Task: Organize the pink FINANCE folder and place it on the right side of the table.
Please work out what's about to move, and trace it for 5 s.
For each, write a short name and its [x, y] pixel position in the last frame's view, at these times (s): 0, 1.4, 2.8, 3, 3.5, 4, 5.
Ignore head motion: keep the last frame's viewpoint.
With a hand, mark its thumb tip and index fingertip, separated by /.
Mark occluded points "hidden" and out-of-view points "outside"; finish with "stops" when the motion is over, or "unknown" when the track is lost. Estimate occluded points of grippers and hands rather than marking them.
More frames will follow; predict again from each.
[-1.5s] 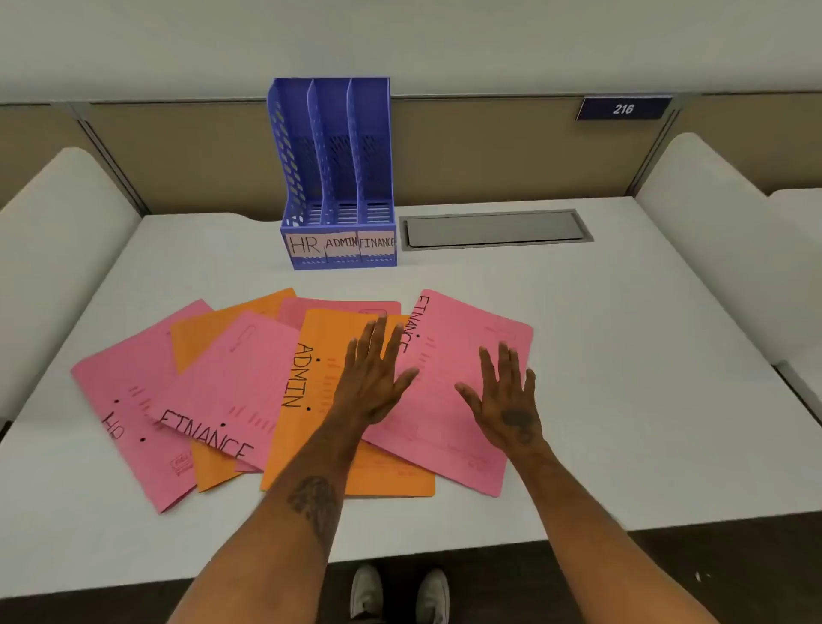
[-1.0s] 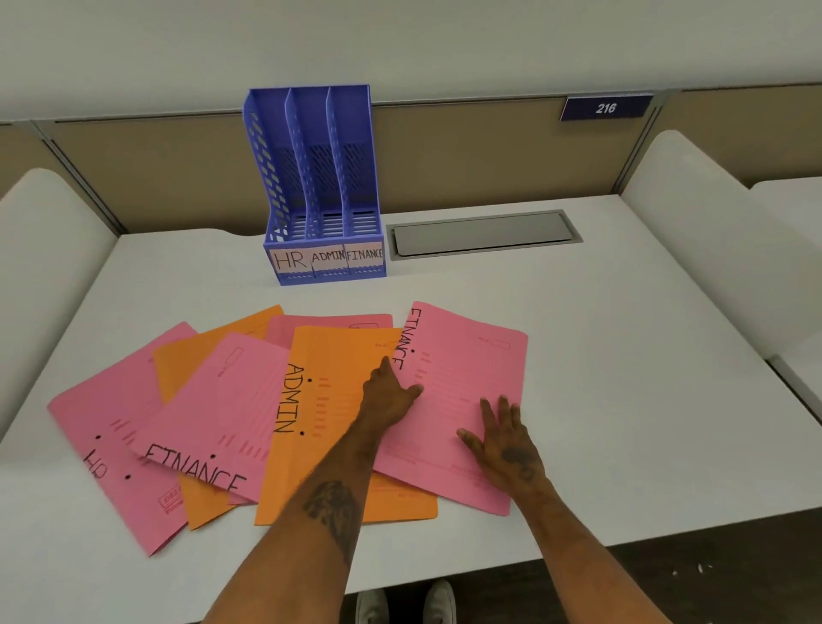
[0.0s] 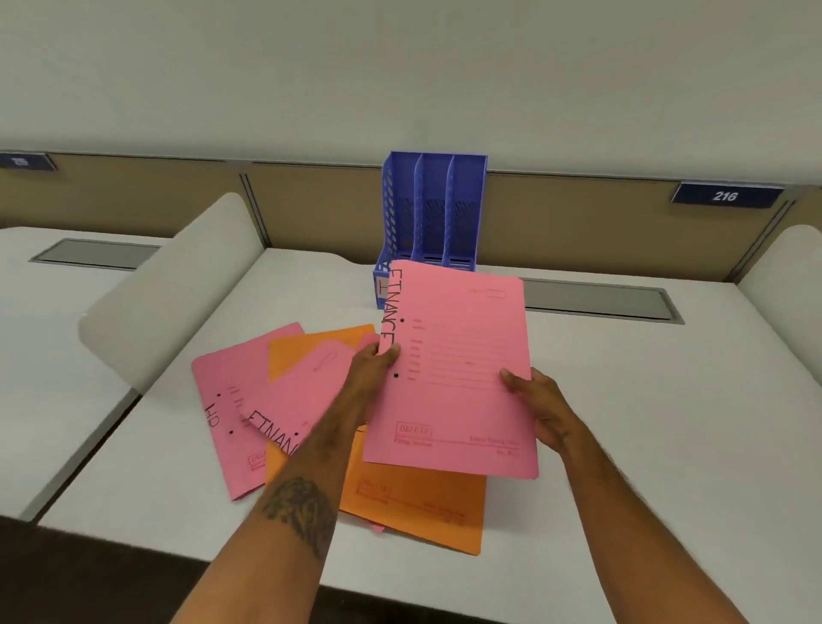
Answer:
pink FINANCE folder: [455, 367] [442, 370] [469, 348] hidden hidden hidden hidden
pink FINANCE folder: [312, 392] [308, 371] [385, 353] [397, 359] [491, 377] [639, 441] [674, 481]
left hand: [398, 348]/[403, 347] [259, 344]/[248, 337] [321, 279]/[330, 286] [333, 283]/[341, 278] [439, 344]/[440, 342] [601, 412]/[591, 403] [643, 436]/[597, 422]
right hand: [498, 373]/[498, 370] [484, 372]/[490, 364] [468, 345]/[455, 343] [465, 344]/[449, 344] [550, 375]/[548, 368] [719, 442]/[710, 437] [757, 475]/[773, 472]

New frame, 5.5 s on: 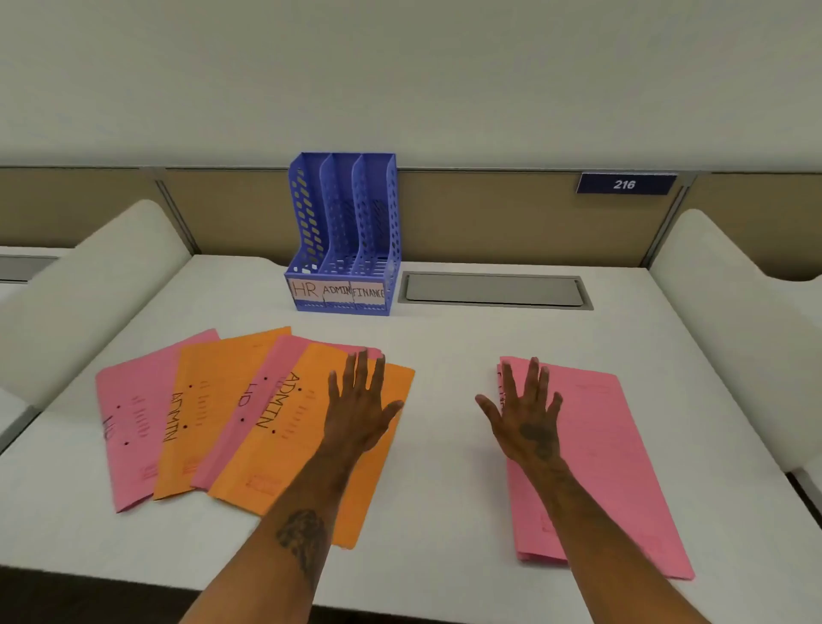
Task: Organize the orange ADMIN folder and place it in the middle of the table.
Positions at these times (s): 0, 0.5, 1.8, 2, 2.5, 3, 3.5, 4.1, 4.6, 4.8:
orange ADMIN folder: [312, 431] [312, 431] [312, 435] [305, 419] [265, 383] [273, 378] [275, 386] [284, 369] [301, 363] [314, 367]
orange ADMIN folder: [212, 401] [212, 401] [212, 401] [212, 401] [212, 401] [212, 401] [204, 405] [109, 332] [195, 357] [240, 371]
left hand: [403, 397]/[375, 355] [282, 409]/[275, 370] [281, 401]/[272, 395] [262, 381]/[260, 373] [208, 353]/[227, 359] [194, 410]/[155, 414] [192, 420]/[178, 415] [40, 313]/[48, 314] [125, 334]/[133, 328] [169, 356]/[184, 350]
right hand: [483, 395]/[511, 367] [349, 410]/[386, 389] [307, 454]/[359, 433] [335, 417]/[374, 405] [300, 381]/[317, 371] [300, 374]/[314, 363] [302, 380]/[319, 370] [307, 368]/[324, 359] [299, 358]/[319, 350] [297, 360]/[307, 355]

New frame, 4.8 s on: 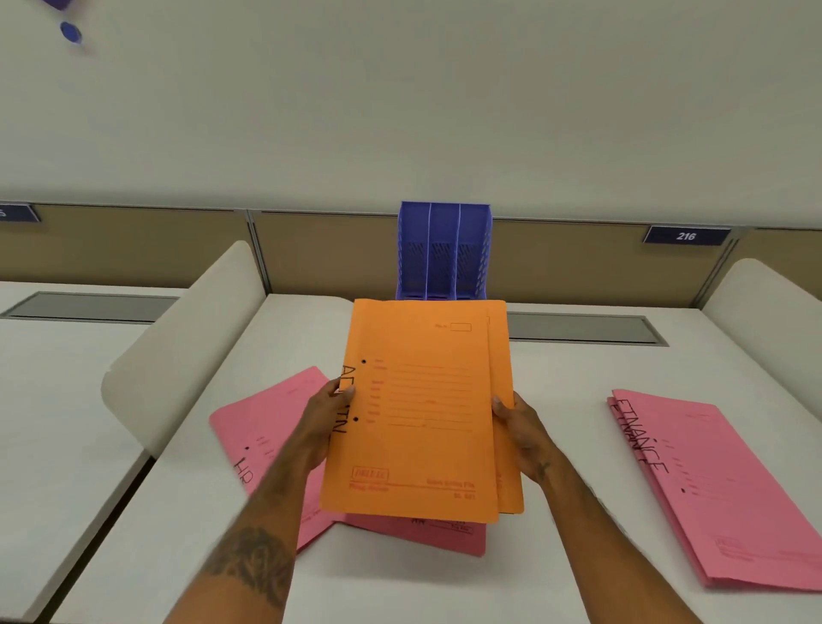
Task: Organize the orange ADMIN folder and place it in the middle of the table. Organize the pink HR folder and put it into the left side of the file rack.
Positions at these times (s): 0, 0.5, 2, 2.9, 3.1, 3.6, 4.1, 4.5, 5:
orange ADMIN folder: [502, 399] hidden hidden hidden hidden hidden hidden hidden [485, 419]
orange ADMIN folder: [417, 405] [469, 415] [569, 467] [561, 475] [559, 478] [554, 461] stops
darker pink HR folder with black print: [421, 530] [421, 530] [421, 530] [421, 530] [421, 530] [421, 530] [466, 431] [434, 416] [293, 409]
left hand: [354, 390]/[358, 385] [411, 388]/[417, 378] [517, 450]/[521, 449] [506, 464]/[505, 465] [494, 449]/[476, 437] [402, 450]/[368, 431] [388, 440]/[364, 438] [344, 430]/[328, 425] [264, 458]/[260, 455]
right hand: [491, 392]/[483, 388] [524, 405]/[515, 401] [619, 455]/[615, 451] [613, 469]/[625, 470] [615, 471]/[626, 471] [466, 459]/[473, 432] [446, 490]/[462, 465] [435, 444]/[453, 426] [356, 419]/[357, 416]

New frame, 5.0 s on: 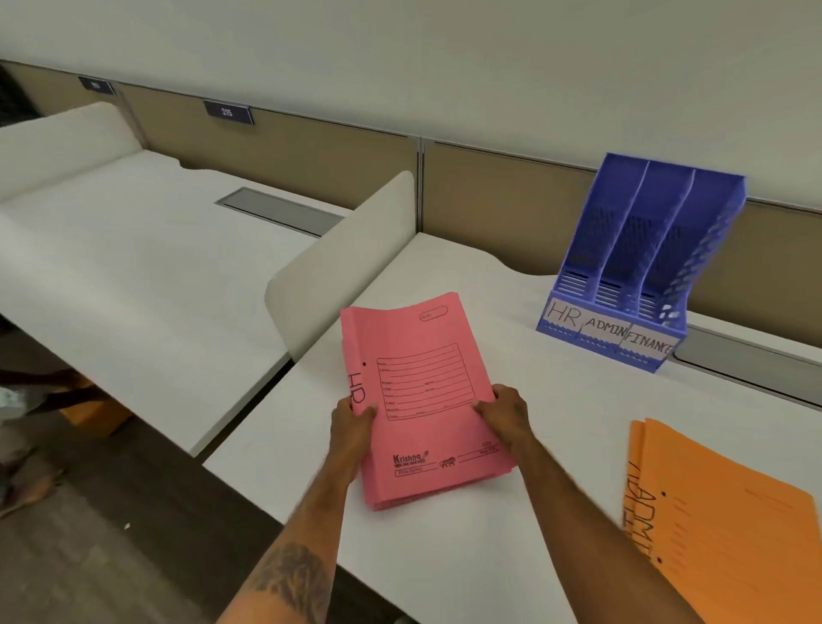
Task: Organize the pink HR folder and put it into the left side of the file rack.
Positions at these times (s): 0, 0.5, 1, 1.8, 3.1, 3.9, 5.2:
darker pink HR folder with black print: [421, 392] [421, 395] [499, 424] [529, 452] [649, 290] [669, 181] [687, 90]
light pink HR folder: [417, 494] [417, 494] [469, 519] [486, 544] [526, 459] stops
left hand: [378, 406]/[375, 400] [380, 390]/[363, 383] [447, 410]/[441, 384] [483, 428]/[462, 428] [608, 304]/[612, 278] [603, 305]/[584, 249] [557, 340]/[559, 290]
right hand: [476, 401]/[477, 397] [466, 410]/[475, 407] [553, 476]/[574, 455] [578, 497]/[608, 488] [663, 163]/[683, 210] [709, 98]/[731, 94] [697, 92]/[712, 65]

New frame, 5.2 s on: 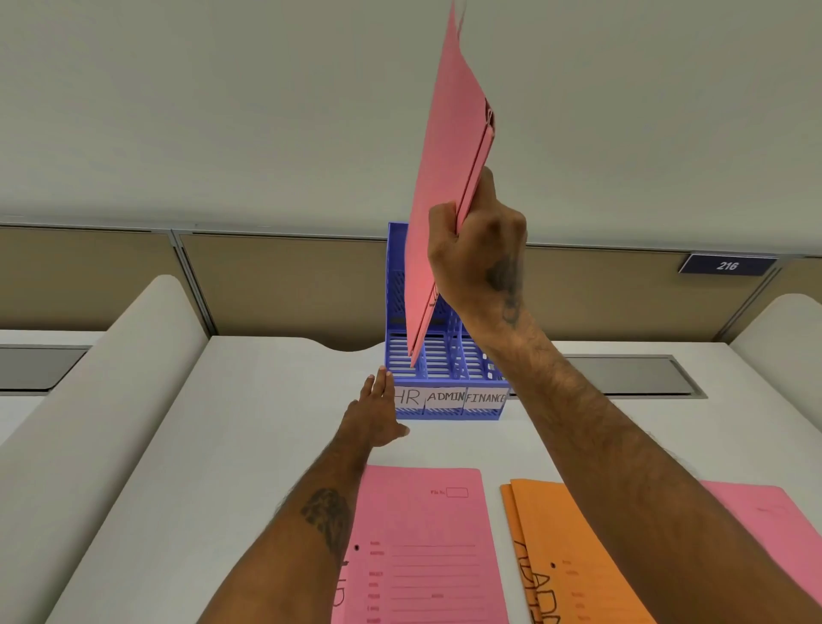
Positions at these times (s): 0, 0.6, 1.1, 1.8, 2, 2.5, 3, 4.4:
darker pink HR folder with black print: [443, 187] [418, 238] [399, 249] [391, 287] stops
light pink HR folder: [421, 556] [421, 556] [421, 556] [421, 556] [421, 556] [421, 556] [421, 556] [433, 469]
left hand: [407, 432]/[391, 373] [410, 432]/[389, 372] [408, 433]/[389, 375] [402, 435]/[384, 378] [393, 443]/[370, 387] [384, 534]/[357, 476] [386, 620]/[339, 566] [437, 530]/[406, 500]
right hand: [456, 199]/[459, 170] [418, 235]/[431, 206] [394, 250]/[407, 223] [373, 305]/[394, 290] [381, 324]/[410, 301] [433, 486]/[461, 451] [463, 614]/[498, 574] [445, 494]/[466, 452]

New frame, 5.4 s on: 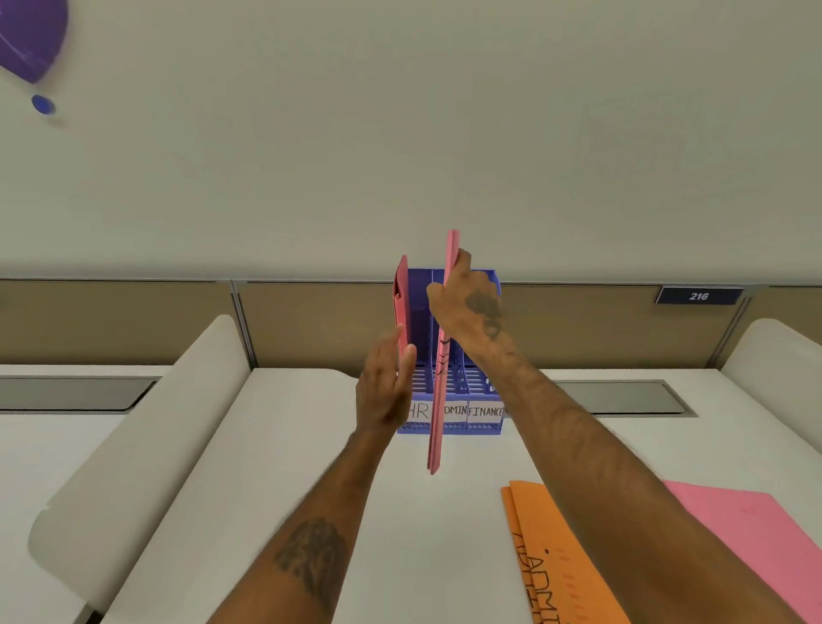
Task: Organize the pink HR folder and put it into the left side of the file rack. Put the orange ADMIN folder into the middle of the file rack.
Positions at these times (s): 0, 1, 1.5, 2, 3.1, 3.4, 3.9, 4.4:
orange ADMIN folder: [555, 566] [555, 566] [555, 566] [555, 566] [555, 566] [555, 566] [555, 566] [571, 588]
light pink HR folder: [443, 350] [422, 305] [417, 321] stops
left hand: [415, 345]/[406, 327] [415, 328]/[397, 286] [401, 325]/[394, 287] [405, 337]/[391, 296] [605, 536]/[547, 473] [611, 597]/[548, 529] [588, 601]/[523, 568] [587, 571]/[543, 546]
right hand: [440, 277]/[459, 255] [414, 287]/[428, 261] [404, 318]/[425, 301] [427, 337]/[438, 315] [642, 550]/[637, 520] [660, 597]/[653, 560] [662, 598]/[675, 581] [663, 588]/[678, 573]

